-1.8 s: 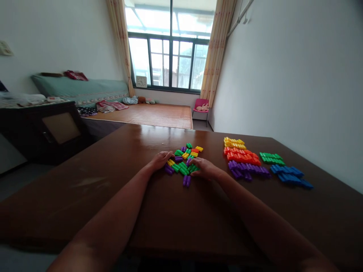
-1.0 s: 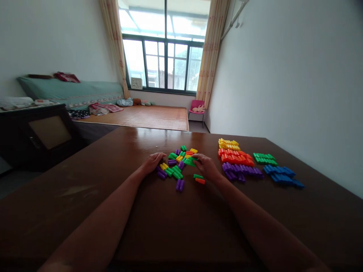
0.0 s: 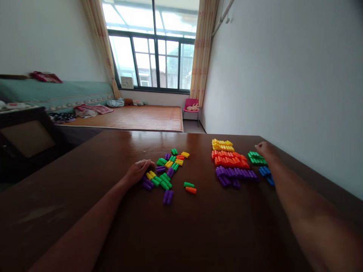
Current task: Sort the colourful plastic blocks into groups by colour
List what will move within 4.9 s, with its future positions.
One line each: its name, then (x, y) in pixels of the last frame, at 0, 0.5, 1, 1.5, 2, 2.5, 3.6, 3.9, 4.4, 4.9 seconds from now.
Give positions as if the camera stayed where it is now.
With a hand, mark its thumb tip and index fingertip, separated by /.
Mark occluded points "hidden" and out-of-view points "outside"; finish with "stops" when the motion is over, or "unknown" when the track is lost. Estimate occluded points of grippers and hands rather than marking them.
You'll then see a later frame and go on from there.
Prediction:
green double block: (162, 162) (163, 162) (167, 155) (248, 142) (262, 152) hidden hidden hidden hidden hidden
green double block: (166, 184) (166, 184) (166, 184) (166, 184) (166, 184) (166, 184) (170, 181) (170, 172) (170, 170) (166, 171)
left hand: (152, 162)/(155, 166) (151, 163)/(156, 168) (152, 163)/(156, 167) (152, 163)/(155, 167) (153, 163)/(155, 166) (153, 163)/(155, 167) (157, 166)/(160, 169) (164, 173)/(170, 168) (165, 175)/(165, 169) (165, 170)/(162, 167)

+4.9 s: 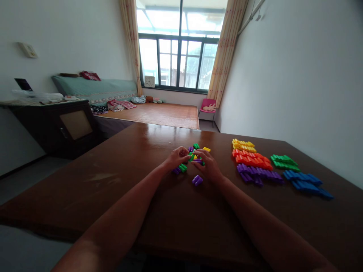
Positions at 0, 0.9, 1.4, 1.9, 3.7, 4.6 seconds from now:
green double block: (193, 159) (281, 154) hidden hidden hidden hidden
green double block: hidden (205, 158) (205, 158) (205, 159) (286, 159) hidden
left hand: (193, 158)/(188, 156) (181, 149)/(179, 150) (179, 148)/(178, 153) (178, 148)/(176, 159) stops
right hand: (196, 161)/(193, 154) (274, 149)/(274, 146) (278, 153)/(272, 152) (206, 162)/(202, 157) (291, 160)/(285, 156) (213, 167)/(210, 161)

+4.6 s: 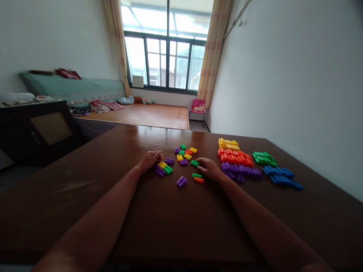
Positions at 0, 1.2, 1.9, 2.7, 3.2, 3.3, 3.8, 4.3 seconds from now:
green double block: (182, 153) (182, 153) (181, 152) (269, 152) hidden hidden hidden hidden

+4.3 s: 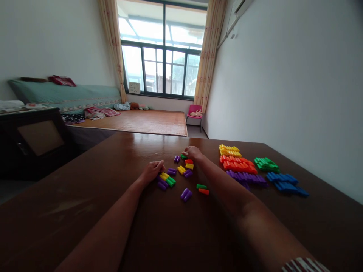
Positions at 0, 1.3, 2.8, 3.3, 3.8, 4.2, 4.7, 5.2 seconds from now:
green double block: (171, 181) (171, 181) (182, 173) (205, 164) (270, 153) hidden hidden hidden
left hand: (165, 162)/(165, 171) (167, 161)/(164, 168) (177, 177)/(176, 177) (174, 170)/(173, 173) (175, 169)/(173, 172) (173, 166)/(171, 171) (164, 158)/(167, 166) (166, 160)/(169, 168)

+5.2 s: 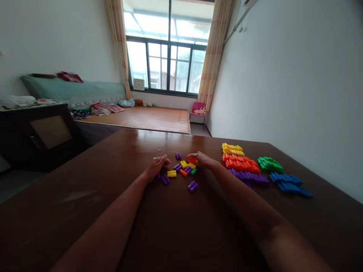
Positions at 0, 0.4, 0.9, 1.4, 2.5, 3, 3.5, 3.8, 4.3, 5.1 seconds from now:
orange double block: (193, 160) (229, 148) hidden hidden hidden hidden hidden hidden hidden hidden
orange single block: (183, 172) (183, 172) (183, 172) (183, 172) (197, 160) (242, 155) hidden hidden hidden hidden
yellow double block: (201, 157) (201, 157) (201, 157) (201, 157) (201, 157) (201, 157) (198, 163) (202, 161) (236, 157) (233, 161)
right hand: (192, 163)/(187, 158) (227, 153)/(226, 144) (233, 151)/(231, 143) (198, 168)/(193, 163) (200, 164)/(198, 159) (242, 155)/(244, 156) (197, 166)/(194, 163) (202, 163)/(200, 159) (231, 159)/(235, 157) (195, 167)/(193, 164)

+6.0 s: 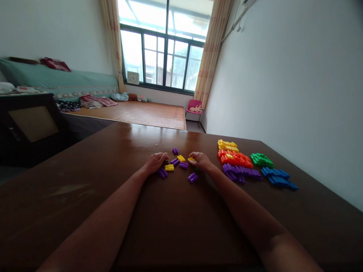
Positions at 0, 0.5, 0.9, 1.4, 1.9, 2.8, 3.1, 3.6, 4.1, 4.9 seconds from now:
yellow double block: (229, 156) (229, 156) (229, 156) (229, 156) (229, 156) (229, 156) (229, 156) (229, 156) (228, 155) (235, 142)
yellow double block: (192, 160) (228, 145) hidden hidden hidden hidden hidden hidden hidden hidden
yellow double block: (181, 159) (181, 159) (181, 159) (190, 156) (192, 156) (195, 155) stops
right hand: (190, 162)/(189, 159) (224, 142)/(226, 139) (192, 153)/(190, 152) (189, 159)/(186, 155) unknown

